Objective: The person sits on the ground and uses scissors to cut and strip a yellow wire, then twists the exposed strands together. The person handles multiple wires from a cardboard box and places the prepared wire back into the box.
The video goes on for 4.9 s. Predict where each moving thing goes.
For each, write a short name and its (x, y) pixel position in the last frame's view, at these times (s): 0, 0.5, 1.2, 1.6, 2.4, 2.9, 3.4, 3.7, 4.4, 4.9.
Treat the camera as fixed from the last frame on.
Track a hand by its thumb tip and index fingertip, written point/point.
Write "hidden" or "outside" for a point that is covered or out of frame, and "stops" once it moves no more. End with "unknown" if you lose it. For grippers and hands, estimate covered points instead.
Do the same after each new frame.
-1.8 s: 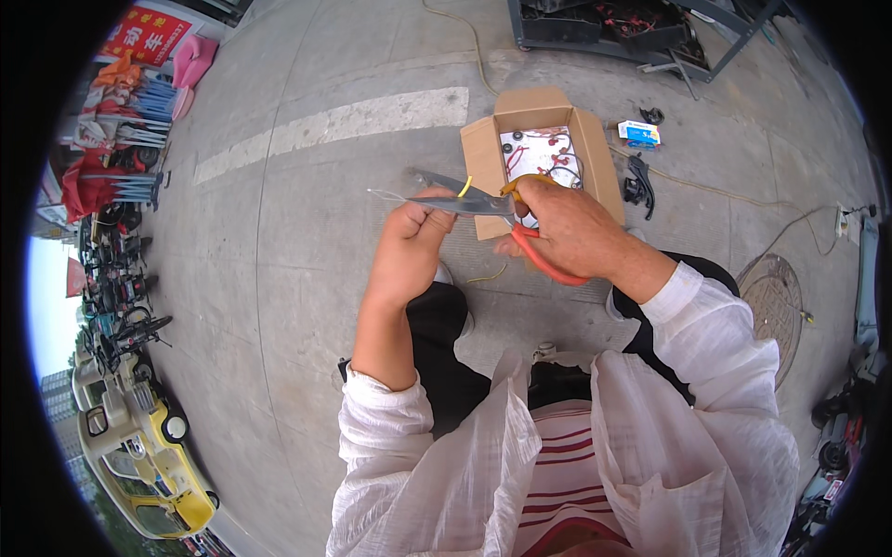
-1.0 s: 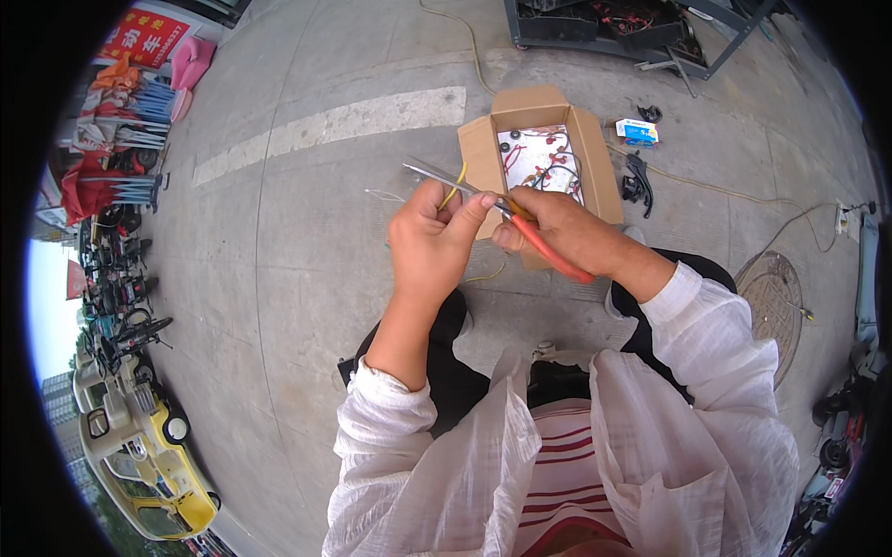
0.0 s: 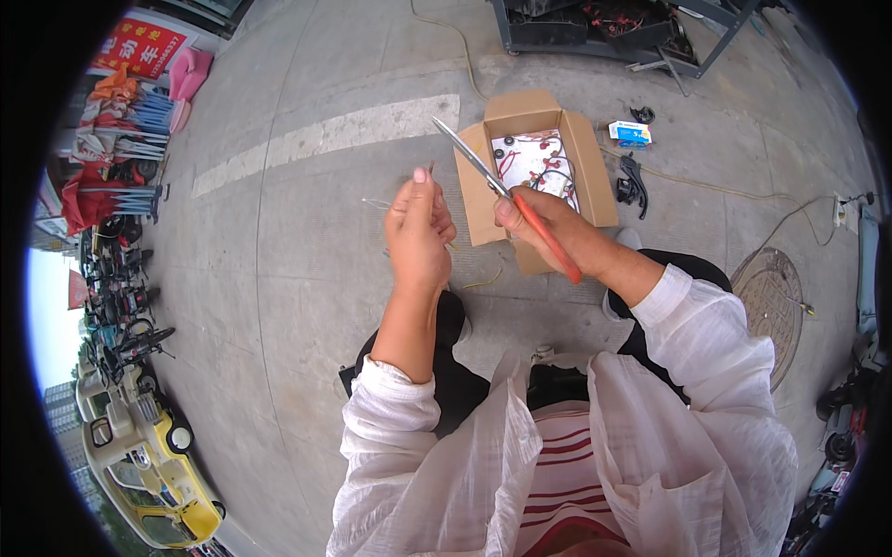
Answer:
scissors with orange and yellow handles: (505, 192) (501, 198) (520, 186) (500, 206) (492, 204) (493, 210) (492, 213) (494, 213) (497, 212) (512, 194)
short yellow wire: (433, 195) (449, 213) (431, 180) (452, 188) (448, 190) (449, 199) (448, 201) (453, 201) (445, 207) (456, 200)
left hand: (428, 171)/(437, 206) (412, 180)/(430, 174) (428, 186)/(444, 192) (448, 197)/(457, 210) (442, 204)/(445, 196) (439, 214)/(446, 206) (438, 219)/(444, 211) (443, 214)/(453, 215) (486, 206)/(443, 238) (483, 190)/(448, 234)
right hand: (494, 202)/(508, 229) (488, 235)/(498, 247) (504, 219)/(538, 203) (490, 250)/(525, 217) (486, 249)/(522, 203) (485, 256)/(523, 201) (488, 260)/(524, 211) (487, 259)/(517, 206) (488, 250)/(518, 229) (493, 220)/(519, 217)

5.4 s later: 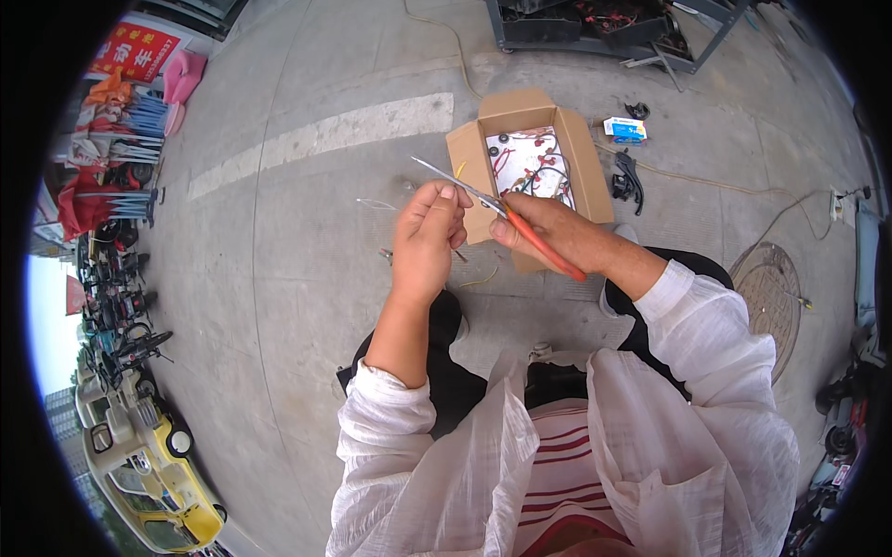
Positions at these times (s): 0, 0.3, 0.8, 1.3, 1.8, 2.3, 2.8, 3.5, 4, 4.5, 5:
scissors with orange and yellow handles: (498, 207) (494, 210) (494, 212) (525, 251) (556, 299) stops
short yellow wire: (456, 181) (443, 205) (442, 205) (417, 207) (426, 212) (445, 196) (476, 197) (493, 191) (492, 190) (490, 187) (477, 181)
left hand: (448, 185)/(464, 205) (467, 194)/(459, 215) (478, 192)/(448, 231) (400, 182)/(422, 190) (383, 174)/(399, 164) (405, 167)/(423, 161) (375, 169)/(377, 155) (493, 198)/(493, 188) (500, 195)/(503, 184) (494, 190)/(502, 182) (479, 183)/(485, 181)
right hand: (486, 233)/(517, 236) (482, 233)/(518, 241) (482, 230)/(509, 243) (518, 268)/(550, 254) (491, 257)/(488, 234) (490, 216)/(490, 215) (525, 201)/(526, 198) (504, 174)/(499, 173) (500, 173)/(498, 173) (502, 174)/(500, 174) (499, 187)/(499, 183)

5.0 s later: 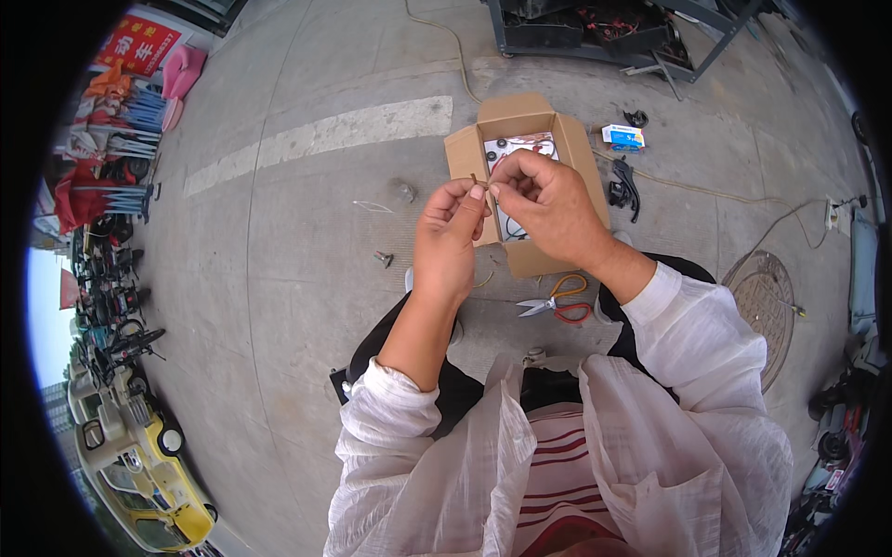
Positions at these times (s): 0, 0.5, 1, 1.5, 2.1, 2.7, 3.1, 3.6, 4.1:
short yellow wire: (475, 185) (476, 185) (478, 187) (490, 199) (487, 198) (487, 198) (488, 199) (492, 205) (484, 208)
left hand: (478, 188)/(483, 186) (476, 189)/(482, 192) (481, 195)/(481, 194) (491, 203)/(490, 193) (489, 204)/(488, 204) (487, 202)/(492, 200) (489, 203)/(493, 199) (490, 212)/(490, 207) (483, 207)/(495, 208)
right hand: (497, 192)/(497, 188) (496, 200)/(477, 170) (497, 200)/(493, 183) (505, 193)/(512, 183) (500, 188)/(507, 177) (498, 175)/(491, 151) (500, 189)/(492, 169) (507, 199)/(511, 191) (504, 199)/(505, 192)

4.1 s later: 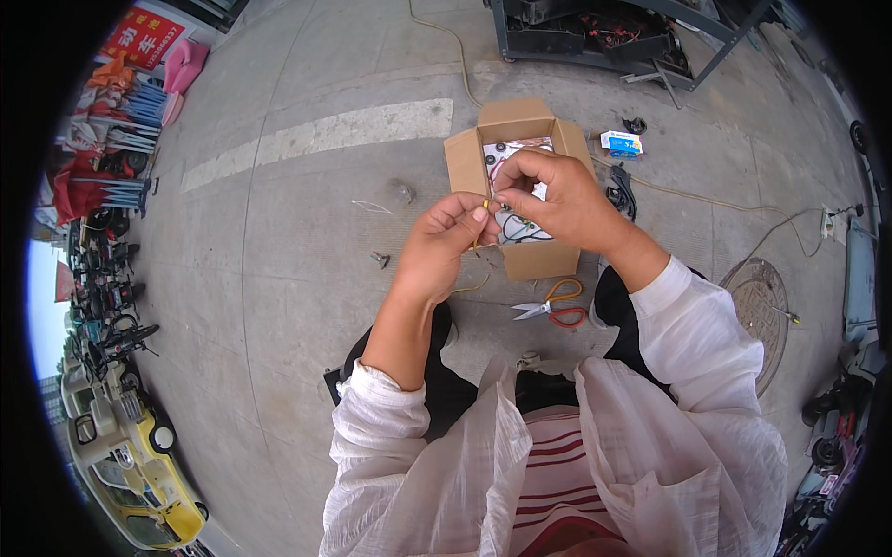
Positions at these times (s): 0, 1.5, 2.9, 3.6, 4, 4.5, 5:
short yellow wire: (485, 207) (490, 229) (476, 223) (483, 197) (484, 196) (482, 201) (486, 193)
right hand: (505, 199)/(506, 192) (506, 192)/(502, 184) (500, 201)/(500, 190) (507, 197)/(513, 186) (509, 197)/(512, 185) (515, 193)/(517, 184) (509, 190)/(506, 171)

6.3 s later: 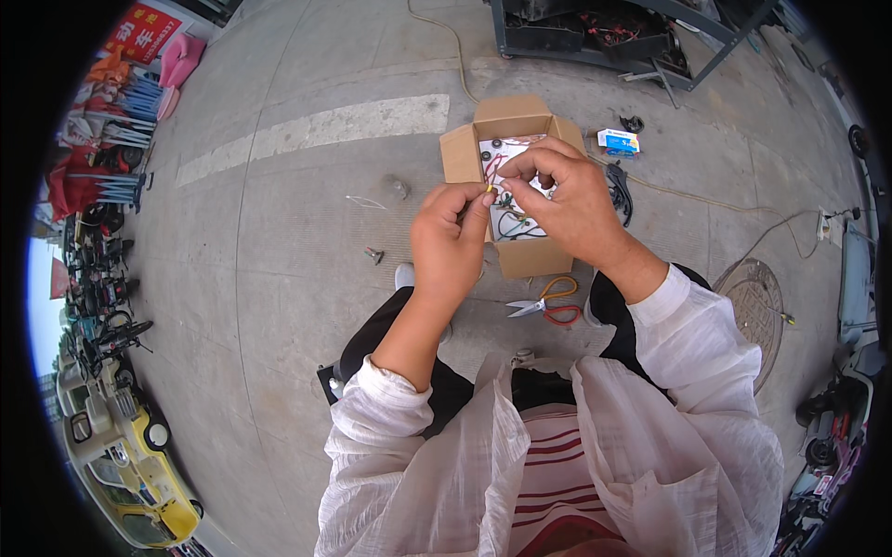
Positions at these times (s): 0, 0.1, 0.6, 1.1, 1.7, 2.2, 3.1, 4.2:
short yellow wire: (489, 189) (492, 190) (500, 193) (456, 189) (484, 205) (499, 223) (448, 212) (450, 203)
left hand: (489, 197)/(487, 193) (490, 198)/(488, 193) (498, 202)/(494, 197) (456, 191)/(467, 196) (480, 202)/(496, 207) (495, 224)/(509, 226) (497, 198)/(499, 193) (479, 191)/(485, 191)
right hand: (512, 184)/(510, 175) (513, 185)/(513, 176) (514, 184)/(520, 177) (597, 97)/(604, 90) (516, 194)/(517, 184) (514, 208)/(515, 205) (515, 204)/(524, 196) (496, 205)/(489, 199)

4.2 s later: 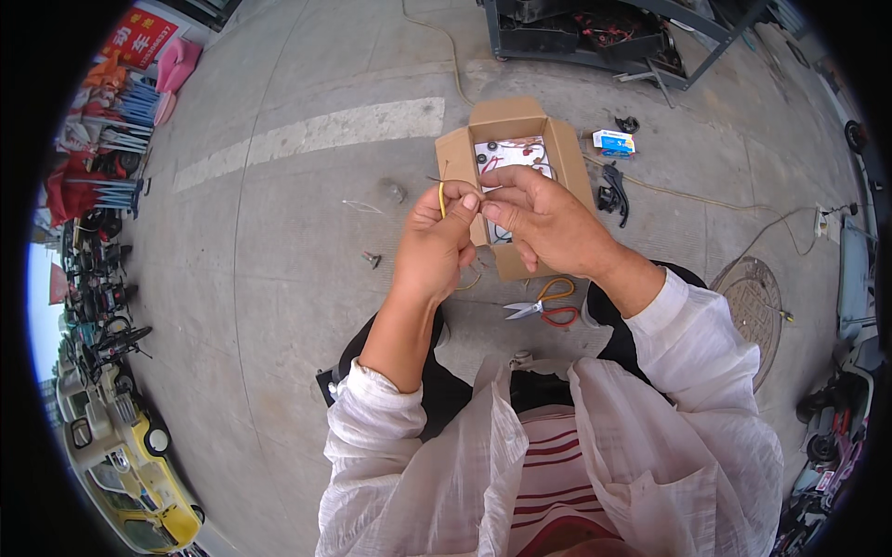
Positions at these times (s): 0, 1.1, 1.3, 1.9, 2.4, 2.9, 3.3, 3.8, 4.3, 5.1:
short yellow wire: (443, 206) (477, 196) (475, 195) (490, 201) (495, 200) (432, 203) (447, 204) (461, 195) (467, 194) (491, 203)
left hand: (472, 193)/(479, 194) (490, 197)/(485, 197) (486, 194)/(483, 196) (486, 206)/(483, 199) (496, 218)/(488, 212) (452, 189)/(458, 196) (472, 193)/(472, 199) (475, 198)/(469, 204) (480, 195)/(474, 199) (501, 216)/(491, 217)
right hand: (490, 207)/(483, 201) (516, 188)/(499, 157) (516, 191)/(498, 160) (519, 201)/(523, 192) (517, 181)/(523, 175) (510, 195)/(510, 186) (494, 196)/(498, 189) (507, 183)/(491, 146) (510, 191)/(488, 161) (519, 172)/(523, 166)

